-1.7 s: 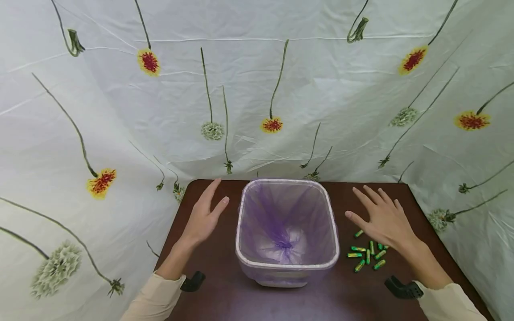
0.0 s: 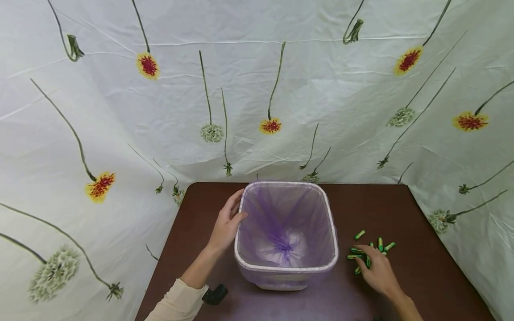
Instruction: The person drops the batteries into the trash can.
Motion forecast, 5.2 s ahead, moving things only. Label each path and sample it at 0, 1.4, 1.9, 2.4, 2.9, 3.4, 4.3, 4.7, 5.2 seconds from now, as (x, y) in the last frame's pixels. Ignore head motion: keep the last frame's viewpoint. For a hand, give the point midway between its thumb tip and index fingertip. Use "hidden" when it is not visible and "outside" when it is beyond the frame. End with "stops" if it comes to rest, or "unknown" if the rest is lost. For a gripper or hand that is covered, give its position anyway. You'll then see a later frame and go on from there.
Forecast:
green and gold battery: (358, 270) (359, 267) (359, 265) (362, 260) (364, 249) (363, 234) (338, 202) (316, 201) (296, 199)
right hand: (344, 251) (348, 267) (347, 266) (349, 260) (349, 249) (349, 234) (326, 206) (304, 204) (287, 201)

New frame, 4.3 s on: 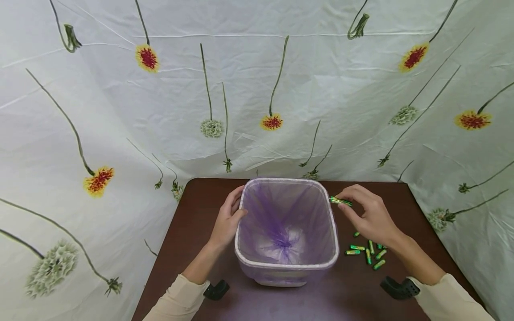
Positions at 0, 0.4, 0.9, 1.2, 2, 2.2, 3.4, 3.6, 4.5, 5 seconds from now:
green and gold battery: (340, 201) (318, 199) (298, 197) (266, 256) stops
right hand: (327, 204) (305, 201) (287, 198) (291, 193) (305, 199) (313, 200) (348, 217) (352, 223) (346, 245) (340, 253)

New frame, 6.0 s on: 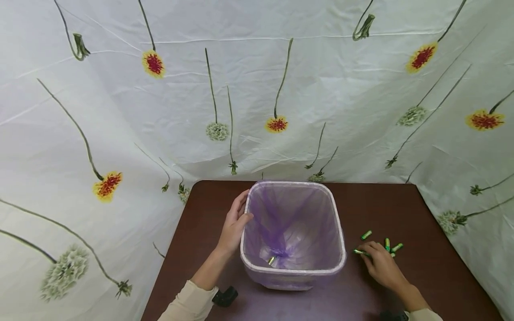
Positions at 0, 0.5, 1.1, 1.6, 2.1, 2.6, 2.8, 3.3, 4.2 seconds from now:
green and gold battery: (361, 252) (367, 247) (364, 223) (361, 210) (340, 199) (317, 194) (309, 192) (286, 247) (286, 247)
right hand: (348, 253) (354, 246) (348, 222) (345, 210) (325, 201) (301, 196) (293, 194) (290, 188) (308, 193)

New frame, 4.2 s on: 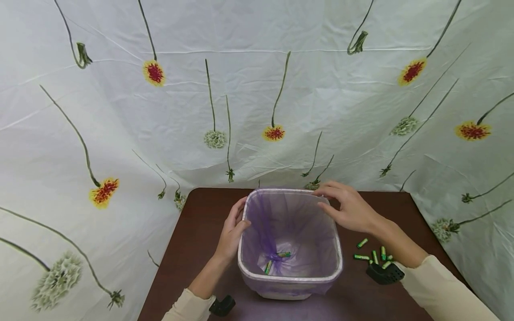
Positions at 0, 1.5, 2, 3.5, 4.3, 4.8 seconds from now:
right hand: (305, 200) (338, 215) (344, 230) (348, 256) (348, 255) (352, 255)

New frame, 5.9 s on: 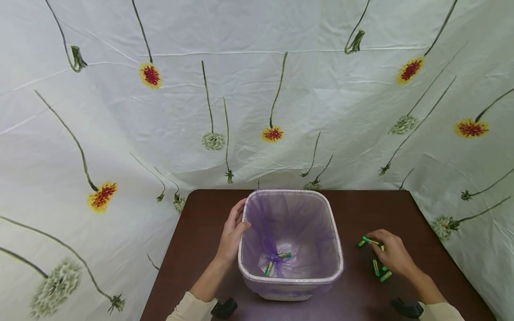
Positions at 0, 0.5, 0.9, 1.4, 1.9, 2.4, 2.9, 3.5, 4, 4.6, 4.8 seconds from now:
green and gold battery: (372, 242) (370, 232) (368, 224) (359, 212) (342, 203) (321, 199) (296, 212) (281, 246) stops
right hand: (356, 240) (355, 233) (352, 225) (344, 213) (327, 205) (306, 201) (288, 195) (296, 199) (312, 200) (332, 205) (335, 208)

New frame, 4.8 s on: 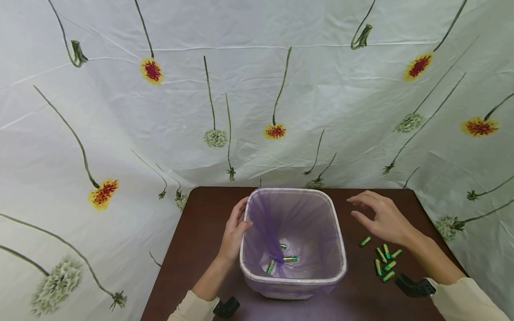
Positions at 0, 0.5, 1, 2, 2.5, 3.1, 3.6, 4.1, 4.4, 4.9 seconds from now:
green and gold battery: (378, 267) (378, 267) (378, 267) (378, 266) (378, 266) (376, 264) (378, 260) (379, 249) (379, 246) (376, 233)
right hand: (339, 207) (347, 212) (353, 222) (363, 256) (364, 263) (362, 263) (363, 257) (363, 246) (363, 243) (361, 232)

